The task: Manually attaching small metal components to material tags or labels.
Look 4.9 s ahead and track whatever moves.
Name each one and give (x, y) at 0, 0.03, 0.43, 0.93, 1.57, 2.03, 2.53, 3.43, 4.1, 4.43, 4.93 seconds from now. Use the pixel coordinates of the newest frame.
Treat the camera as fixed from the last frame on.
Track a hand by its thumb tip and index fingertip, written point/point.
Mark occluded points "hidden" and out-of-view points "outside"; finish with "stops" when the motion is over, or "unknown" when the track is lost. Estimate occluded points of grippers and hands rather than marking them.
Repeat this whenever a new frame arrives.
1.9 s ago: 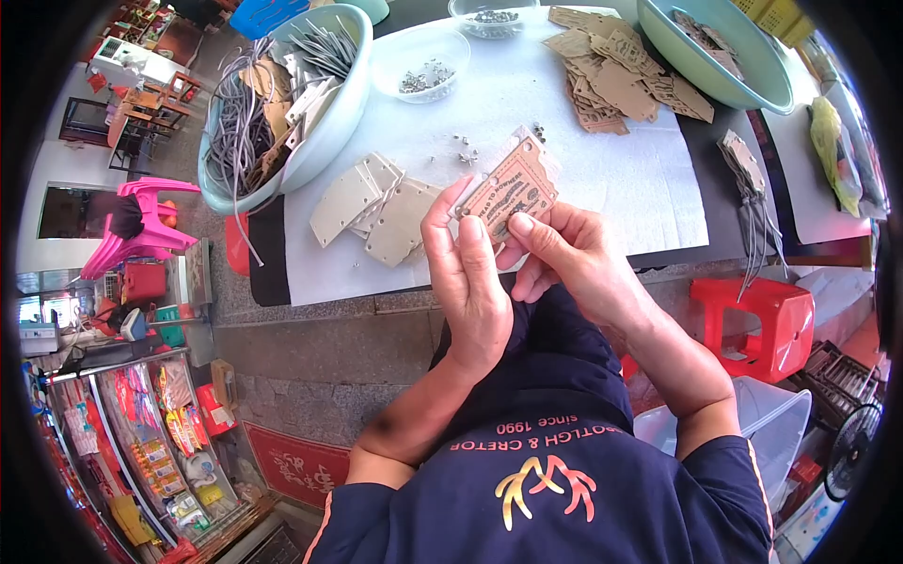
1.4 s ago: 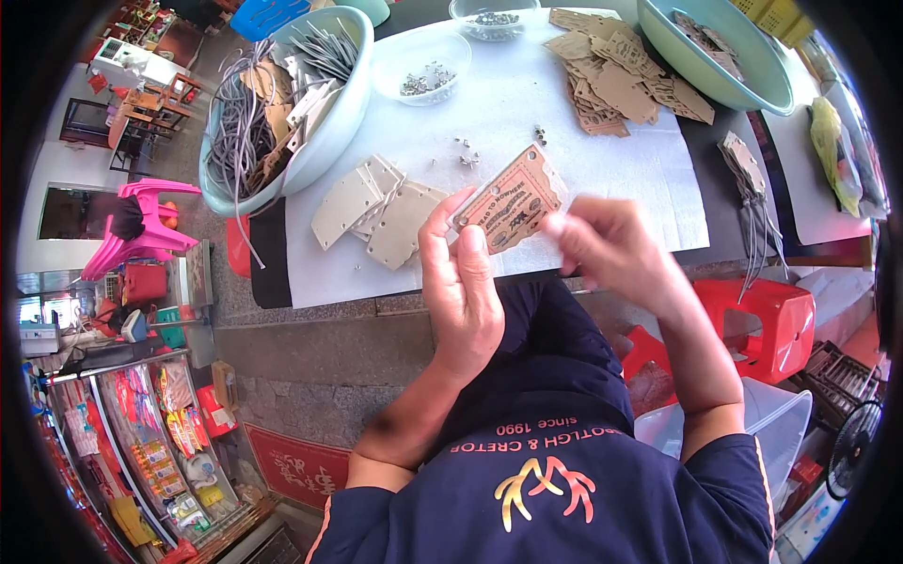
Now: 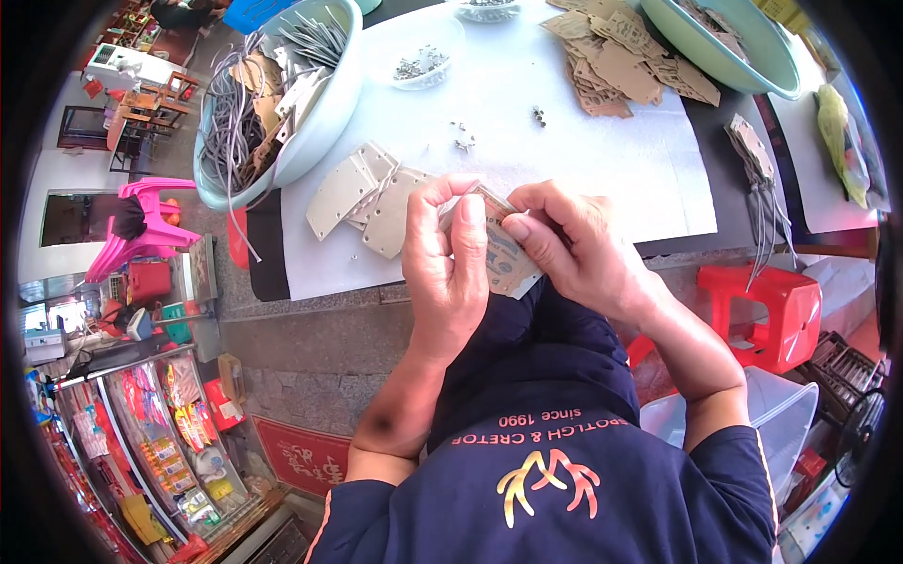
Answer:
pale grey perforated tag: (494, 243) (494, 243) (491, 245) (490, 243) hidden hidden (482, 266) (509, 224) (493, 199) stops
brown printed cardboard tag: (499, 247) (499, 247) (494, 247) (493, 243) (489, 241) (485, 236) (481, 261) (514, 221) (510, 200) (516, 203) (518, 202)
left hand: (468, 207)/(476, 188) (466, 207)/(475, 188) (450, 201)/(470, 192) (444, 198)/(469, 171) (434, 203)/(466, 175) (482, 217)/(475, 173) (483, 225)/(469, 153) (493, 237)/(484, 139) (494, 205)/(517, 185) (462, 207)/(509, 181) (439, 203)/(497, 156)
right hand: (514, 226)/(519, 212) (512, 228)/(518, 212) (504, 227)/(510, 219) (512, 220)/(504, 174) (511, 212)/(499, 190) (511, 218)/(500, 185) (502, 214)/(494, 197) (552, 204)/(544, 199) (545, 193)/(538, 155) (539, 204)/(537, 161) (549, 203)/(545, 162)

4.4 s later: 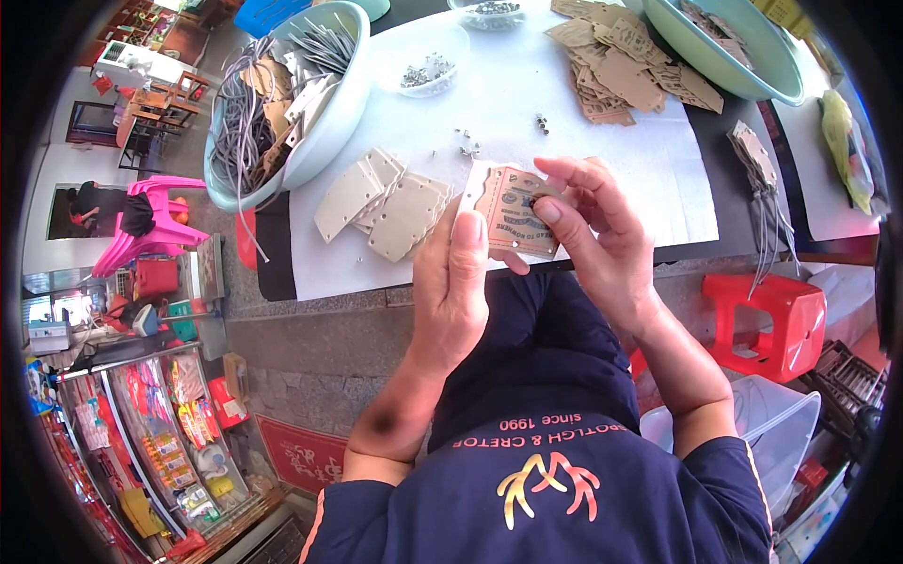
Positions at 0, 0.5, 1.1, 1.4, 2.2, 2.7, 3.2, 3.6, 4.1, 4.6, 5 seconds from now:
pale grey perforated tag: (497, 206) (496, 201) (495, 194) (495, 198) (489, 201) (482, 202) (473, 224) (453, 260) (444, 262) (437, 256) (463, 224)
brown printed cardboard tag: (516, 210) (518, 210) (521, 216) (517, 210) (513, 207) (509, 212) (504, 232) (484, 264) (477, 267) (471, 257) (506, 236)
left hand: (462, 214)/(510, 189) (441, 210)/(498, 164) (448, 214)/(499, 164) (444, 212)/(492, 164) (434, 214)/(494, 168) (477, 216)/(493, 175) (475, 227)/(486, 197) (453, 258)/(457, 227) (446, 263)/(453, 233) (440, 253)/(449, 224) (472, 228)/(484, 205)
right hand: (538, 211)/(537, 170) (549, 210)/(544, 171) (555, 205)/(548, 173) (550, 201)/(542, 165) (548, 205)/(539, 166) (537, 212)/(531, 170) (524, 225)/(521, 200) (506, 157)/(504, 152) (440, 144)/(444, 141) (448, 140)/(450, 135) (500, 183)/(500, 193)

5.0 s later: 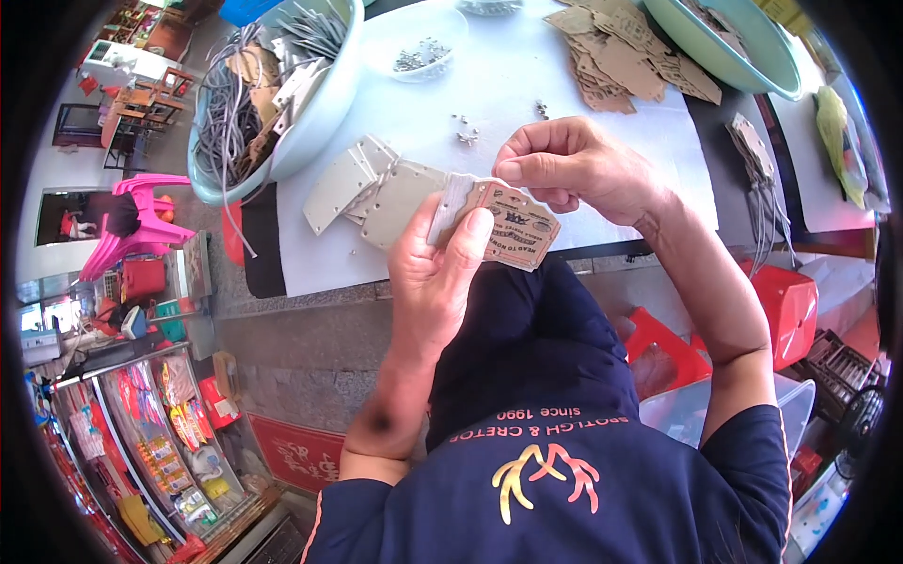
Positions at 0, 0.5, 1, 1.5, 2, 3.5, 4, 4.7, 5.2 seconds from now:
pale grey perforated tag: (466, 213) (496, 225) (500, 223) (498, 216) (495, 203) (501, 202) (494, 205) (492, 194) (489, 187)
brown printed cardboard tag: (511, 226) (538, 251) (540, 250) (534, 240) (529, 222) (539, 228) (533, 231) (531, 214) (528, 205)
small metal eyelet: hidden hidden (522, 192) (517, 190) (517, 177) hidden hidden (520, 169) (515, 167)
left hand: (476, 217)/(487, 193) (516, 232)/(521, 216) (516, 229)/(521, 213) (511, 218)/(520, 200) (509, 197)/(506, 183) (516, 204)/(512, 184) (515, 202)/(509, 191) (512, 194)/(506, 179) (512, 189)/(506, 171)
right hand: (504, 170)/(502, 181) (533, 196)/(526, 203) (540, 191)/(532, 204) (537, 204)/(521, 194) (532, 190)/(517, 181) (528, 171)/(523, 183) (529, 180)/(528, 195) (536, 170)/(521, 177) (532, 187)/(521, 175)

